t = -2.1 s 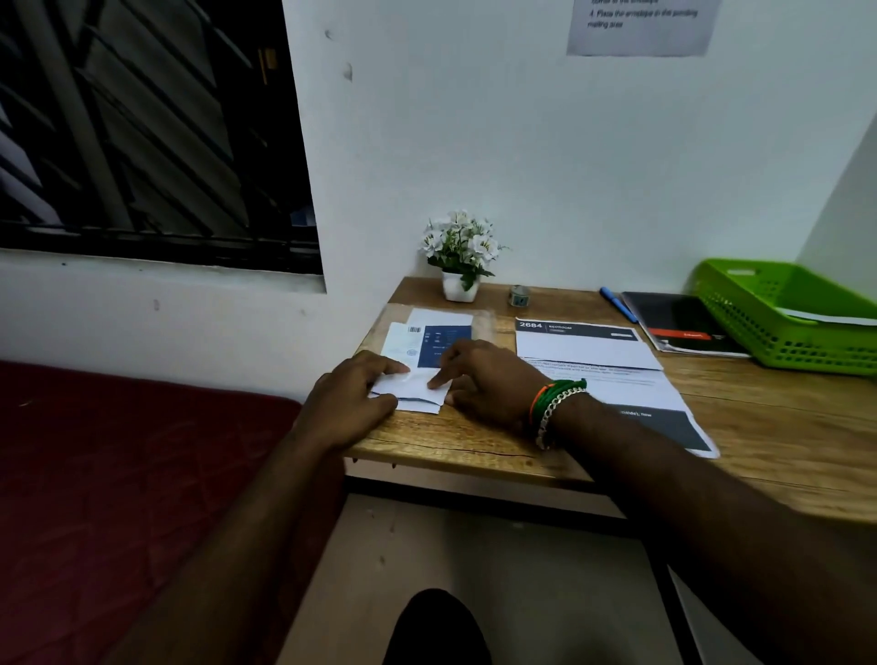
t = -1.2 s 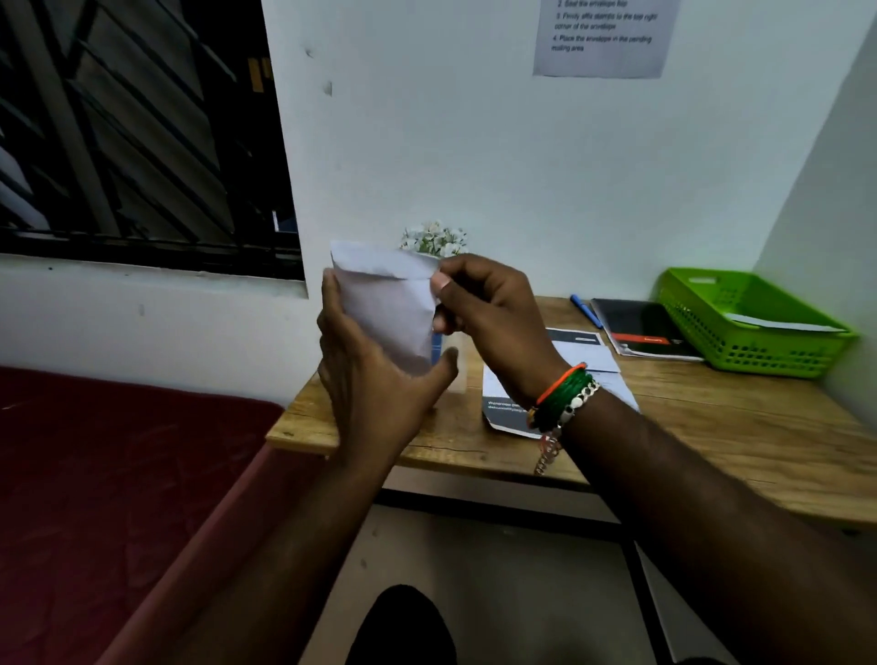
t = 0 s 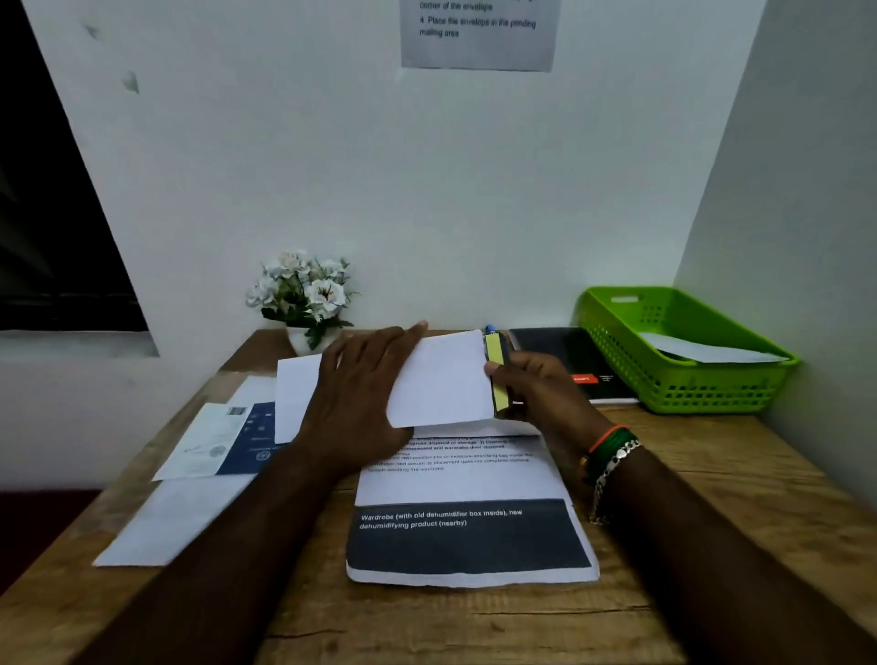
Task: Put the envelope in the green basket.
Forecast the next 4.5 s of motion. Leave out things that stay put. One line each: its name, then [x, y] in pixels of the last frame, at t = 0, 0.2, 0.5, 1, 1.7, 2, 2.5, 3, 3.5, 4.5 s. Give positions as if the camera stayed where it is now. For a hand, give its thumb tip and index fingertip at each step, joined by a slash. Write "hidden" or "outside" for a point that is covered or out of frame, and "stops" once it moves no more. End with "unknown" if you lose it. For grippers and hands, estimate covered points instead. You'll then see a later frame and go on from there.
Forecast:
white envelope: [395, 384] [400, 384] [400, 389] [401, 409] [415, 416] [397, 405] [381, 403] [382, 401] [380, 403] [379, 389]
folded white paper: [459, 429] [459, 429] [459, 429] [459, 429] [459, 429] [459, 429] [483, 420] [492, 426] [490, 422] [530, 393]
left hand: [407, 433]/[416, 324] [409, 432]/[418, 328] [414, 433]/[422, 331] [441, 459]/[441, 355] [463, 468]/[457, 362] [429, 445]/[429, 362] [417, 441]/[408, 358] [416, 441]/[407, 356] [415, 444]/[407, 358] [413, 426]/[401, 341]
right hand: [485, 370]/[481, 378] [492, 363]/[485, 368] [497, 357]/[490, 371] [474, 402]/[469, 379] [470, 401]/[472, 403] [478, 391]/[493, 392] [491, 433]/[501, 388] [539, 388]/[536, 384] [505, 434]/[514, 407] [564, 384]/[561, 378]

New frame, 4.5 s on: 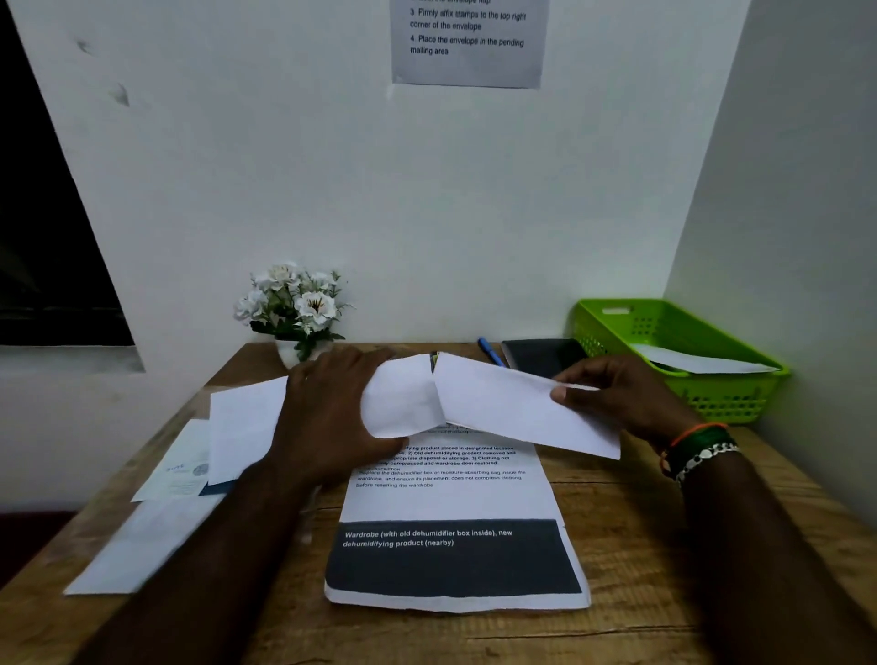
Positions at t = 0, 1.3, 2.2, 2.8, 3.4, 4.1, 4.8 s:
white envelope: [370, 403] [405, 420] [401, 414] [405, 412] [409, 418] [419, 384] [467, 351]
left hand: [405, 441]/[393, 353] [448, 463]/[432, 352] [449, 450]/[441, 347] [450, 447]/[434, 365] [456, 454]/[441, 385] [483, 425]/[457, 354] [414, 324]/[422, 310]
right hand: [558, 396]/[554, 389] [489, 399]/[496, 393] [478, 391]/[492, 394] [473, 396]/[485, 386] [472, 395]/[478, 391] [492, 380]/[507, 372] [507, 351]/[510, 330]

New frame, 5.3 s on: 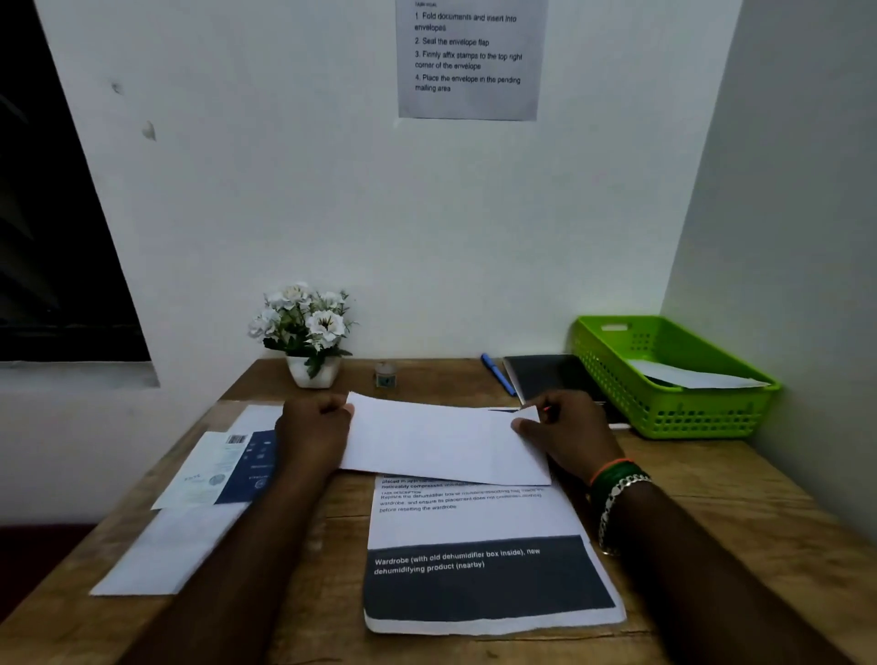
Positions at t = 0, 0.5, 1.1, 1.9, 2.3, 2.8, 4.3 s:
white envelope: [441, 440] [431, 460] [444, 459] [453, 458] stops
small roll of stamps: [385, 374] [385, 374] [425, 383] [477, 394] [477, 392] [474, 396] [446, 387]
left hand: [348, 404]/[348, 398] [345, 435]/[339, 407] [403, 374]/[396, 360] [472, 420]/[474, 356] [484, 416]/[475, 365] [482, 417]/[473, 361] [456, 395]/[449, 357]
right hand: [514, 425]/[527, 421] [500, 437]/[514, 425] [508, 411]/[513, 414] [477, 402]/[483, 381] [478, 412]/[498, 389] [484, 409]/[490, 379] [526, 377]/[523, 381]

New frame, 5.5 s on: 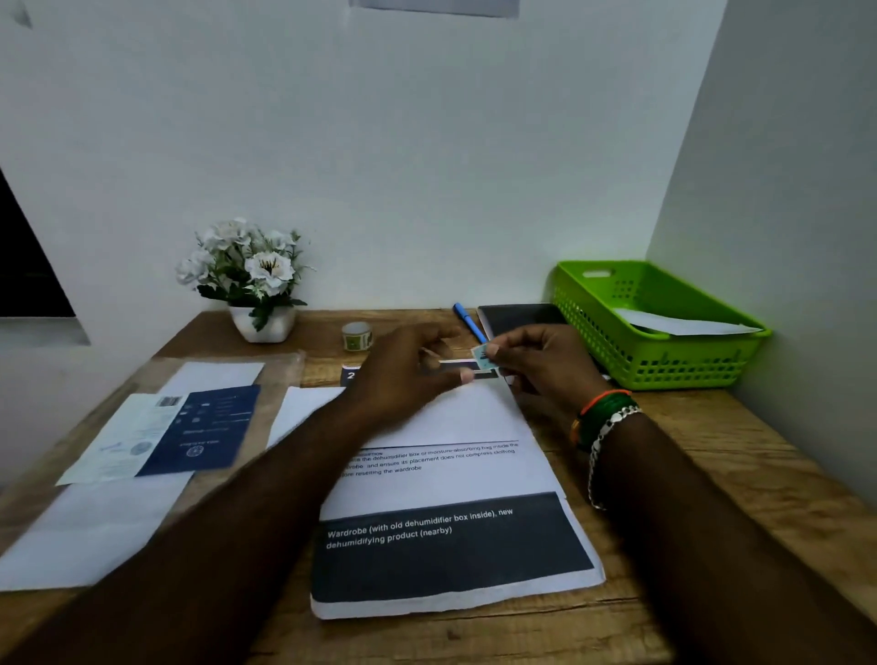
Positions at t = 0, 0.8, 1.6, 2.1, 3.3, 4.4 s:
white envelope: [418, 420] [395, 423] stops
teal postage stamp: [484, 357] [491, 395] [487, 396] [487, 399] hidden hidden
left hand: [473, 373]/[460, 336] [497, 441]/[470, 382] stops
right hand: [487, 353]/[492, 358] [492, 390]/[497, 389] [491, 389]/[497, 391] [489, 391]/[499, 390] [493, 387]/[502, 392] [484, 394]/[503, 403]

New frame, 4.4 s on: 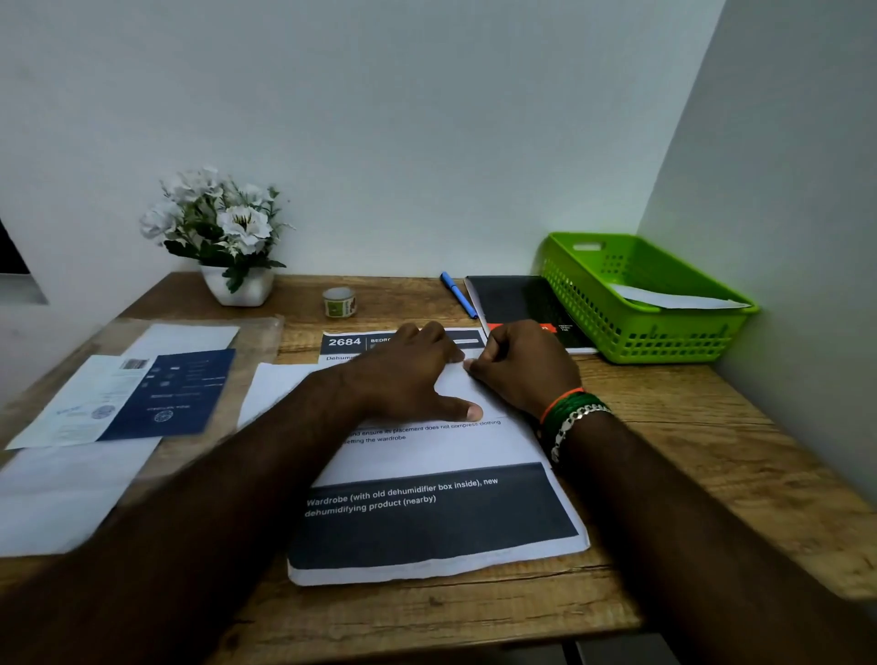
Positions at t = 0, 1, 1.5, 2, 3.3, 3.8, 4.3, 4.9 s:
right hand: [471, 364]/[491, 373] [481, 354]/[495, 357] [466, 361]/[492, 370] [464, 365]/[490, 373] [485, 361]/[484, 364] [486, 354]/[487, 367] [486, 346]/[487, 353] [481, 345]/[482, 352]

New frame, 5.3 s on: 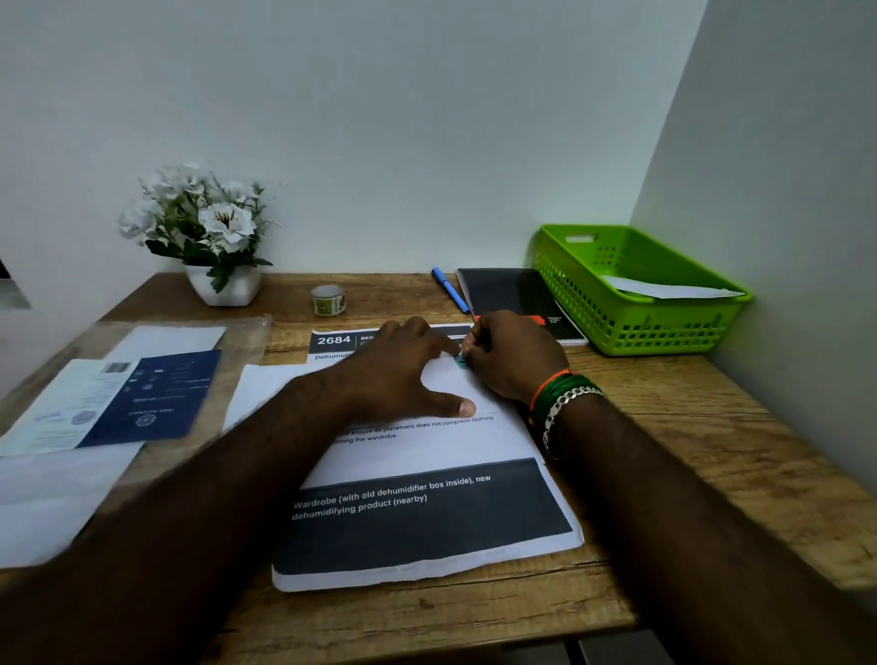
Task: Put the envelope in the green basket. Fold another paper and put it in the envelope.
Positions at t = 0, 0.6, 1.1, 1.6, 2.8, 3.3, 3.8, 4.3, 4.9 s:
white envelope: [364, 394] [364, 394] [364, 393] [363, 393] [357, 380] [397, 383] [761, 223] [684, 273] [684, 273]
teal postage stamp: [462, 361] hidden hidden [466, 361] [464, 339] [517, 377] hidden hidden hidden
left hand: [471, 407]/[462, 344] [471, 406]/[461, 349] [473, 406]/[463, 345] [473, 407]/[459, 344] [470, 410]/[431, 335] [493, 346]/[485, 347] [651, 312]/[645, 267] [642, 323]/[646, 286] [642, 337]/[651, 274]
right hand: [467, 345]/[473, 351] [464, 355]/[479, 359] [455, 360]/[464, 354] [494, 357]/[479, 335] [491, 329]/[475, 345] [512, 368]/[517, 368] [819, 276]/[825, 273] [797, 238]/[768, 285] [723, 338]/[720, 299]

